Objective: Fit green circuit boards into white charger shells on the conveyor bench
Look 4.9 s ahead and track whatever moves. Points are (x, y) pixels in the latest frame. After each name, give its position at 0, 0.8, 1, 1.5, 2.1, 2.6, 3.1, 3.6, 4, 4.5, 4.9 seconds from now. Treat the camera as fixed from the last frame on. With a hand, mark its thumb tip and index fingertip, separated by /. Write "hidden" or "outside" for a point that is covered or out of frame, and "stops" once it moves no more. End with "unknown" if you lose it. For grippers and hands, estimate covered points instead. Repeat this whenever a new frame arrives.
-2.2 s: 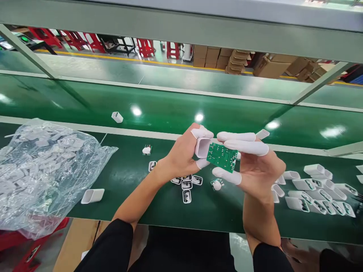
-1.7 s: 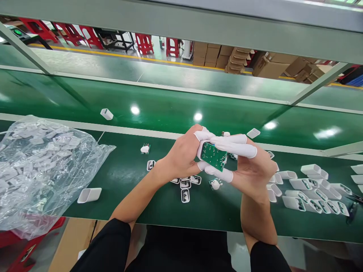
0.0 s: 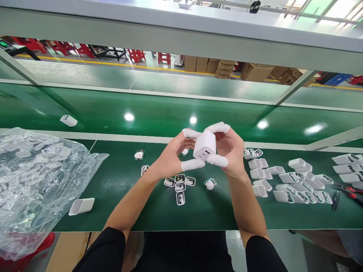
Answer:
white charger shell: (205, 146) (211, 145) (210, 145) hidden (146, 126) (102, 127) stops
green circuit board: (248, 134) (248, 134) (248, 134) (248, 134) (248, 134) (211, 135) (186, 136) (197, 141) (200, 143) (209, 141) (223, 142)
white charger shell: (254, 133) (254, 133) (254, 133) (254, 133) (254, 133) (178, 129) (200, 141) (195, 158) (193, 162) (192, 154) (192, 157)
left hand: (205, 171)/(202, 140) (206, 154)/(195, 142) (206, 155)/(192, 142) (189, 143)/(174, 134) (151, 128)/(148, 123) (162, 130)/(160, 126) (189, 128)/(194, 125) (190, 136)/(198, 128) (198, 144)/(201, 136) (192, 146)/(199, 146) (194, 165)/(194, 143)
right hand: (201, 159)/(207, 135) (203, 139)/(199, 138) (202, 143)/(198, 139) (212, 138)/(196, 131) (213, 125)/(205, 123) (175, 135)/(176, 128) (187, 155)/(191, 132) (201, 149)/(198, 135) (206, 152)/(203, 143) (201, 152)/(208, 133) (217, 154)/(222, 132)

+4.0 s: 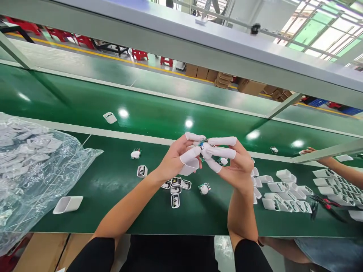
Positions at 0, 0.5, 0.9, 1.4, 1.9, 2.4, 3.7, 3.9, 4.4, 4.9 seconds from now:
green circuit board: (204, 147) (212, 147) (226, 149) (227, 157) (198, 164) (196, 164) (192, 155) (189, 147) hidden hidden
white charger shell: (190, 165) (192, 159) (191, 163) (198, 162) (186, 157) (186, 157) (191, 155) (192, 151) (207, 153) (207, 154)
left hand: (203, 149)/(205, 141) (198, 150)/(201, 150) (198, 168)/(197, 147) (210, 166)/(198, 154) (207, 160)/(191, 148) (205, 158)/(190, 149) (208, 154)/(192, 148) (208, 153)/(195, 149) (206, 175)/(202, 149) (209, 165)/(197, 152)
right hand: (207, 156)/(209, 148) (204, 156)/(212, 139) (221, 159)/(226, 140) (217, 171)/(228, 148) (188, 176)/(201, 155) (187, 174)/(200, 154) (186, 166)/(196, 143) (194, 166)/(193, 142) (200, 172)/(206, 144) (208, 153)/(203, 152)

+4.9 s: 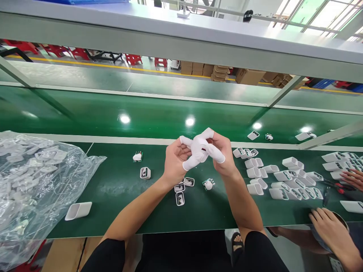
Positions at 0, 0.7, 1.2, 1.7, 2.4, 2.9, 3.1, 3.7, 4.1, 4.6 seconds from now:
white charger shell: (200, 149) hidden (228, 143) (192, 137) (178, 136) stops
green circuit board: hidden (217, 136) (217, 136) (217, 136) (208, 130) (201, 126) (199, 125) (198, 126) (220, 124) (304, 128)
green circuit board: hidden (276, 140) (276, 140) (276, 140) (276, 140) (276, 140) (276, 140) (276, 140) (259, 145) (243, 150)
left hand: (206, 159)/(194, 148) (196, 146)/(187, 138) unknown
right hand: (202, 147)/(200, 147) (191, 149)/(198, 137) unknown

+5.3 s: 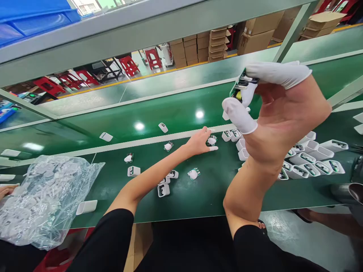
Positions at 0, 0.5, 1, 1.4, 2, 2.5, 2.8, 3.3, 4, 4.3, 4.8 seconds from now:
green circuit board: (244, 89) (267, 84) (264, 83) (144, 136) (104, 153) (107, 155) (103, 155) (106, 154) hidden hidden hidden
white charger shell: (226, 116) (226, 116) (207, 113) (109, 158) (116, 147) (123, 149) (119, 149) (119, 150) (108, 145) (94, 145) (61, 140)
green circuit board: (211, 141) (208, 160) stops
left hand: (210, 145)/(211, 135) (216, 150)/(212, 140) (212, 123)/(211, 118) (162, 155)/(150, 150) (141, 159)/(126, 132) (140, 160)/(127, 135) (141, 161)/(129, 135) (144, 162)/(132, 134) (148, 166)/(148, 139) (134, 151)/(143, 147) (146, 138)/(149, 136)
right hand: (225, 98)/(242, 72) (244, 100)/(285, 56) (245, 107)/(260, 74) (158, 146)/(151, 125) (129, 164)/(114, 144) (131, 167)/(117, 147) (130, 167)/(108, 147) (132, 163)/(110, 143) (133, 158)/(130, 134) (128, 149)/(140, 139) (141, 131)/(152, 133)

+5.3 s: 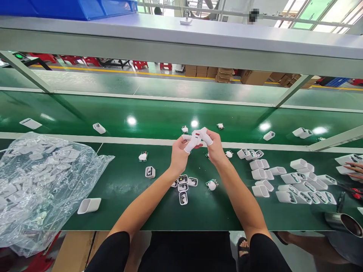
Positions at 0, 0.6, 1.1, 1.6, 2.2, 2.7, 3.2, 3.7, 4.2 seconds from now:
white charger shell: (197, 137) (198, 140) (155, 131) (150, 132) (149, 129) stops
green circuit board: (185, 129) (185, 129) (185, 129) (185, 129) (195, 123) hidden hidden hidden hidden
green circuit board: (220, 125) (220, 125) (220, 125) (220, 125) (220, 125) (202, 122) (176, 155) (169, 166) (170, 164)
left hand: (199, 139)/(196, 141) (202, 145)/(193, 144) (162, 131)/(155, 127) (156, 131)/(152, 127) (183, 126)/(183, 119) (189, 126)/(187, 122) (171, 156)/(172, 152) (176, 167)/(176, 161) (241, 237)/(249, 220)
right hand: (199, 132)/(197, 139) (199, 136)/(197, 142) (249, 126)/(229, 120) (261, 123)/(241, 120) (261, 121)/(241, 122) (226, 116)/(220, 122) (222, 129)/(225, 123) (211, 183)/(212, 174) (251, 233)/(248, 219)

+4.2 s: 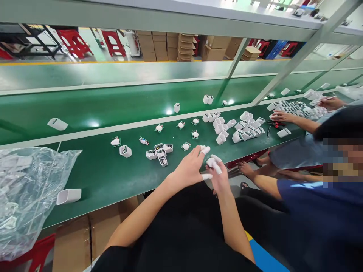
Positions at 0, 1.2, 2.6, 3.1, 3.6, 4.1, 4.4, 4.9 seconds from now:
green circuit board: hidden (214, 154) (184, 182) (185, 182) (184, 180) (179, 174) hidden hidden
white charger shell: (212, 162) (200, 166) (172, 172) (173, 170) (176, 170) (179, 171) (179, 170) (185, 166)
left hand: (208, 169)/(210, 155) (204, 171)/(199, 162) (172, 167)/(167, 171) (178, 166)/(171, 170) unknown
right hand: (213, 163)/(212, 158) (214, 155)/(212, 150) (174, 186)/(180, 166) (176, 184)/(181, 167) (176, 182)/(182, 166) (177, 180)/(180, 159) (184, 178)/(174, 167) (189, 168)/(185, 159)

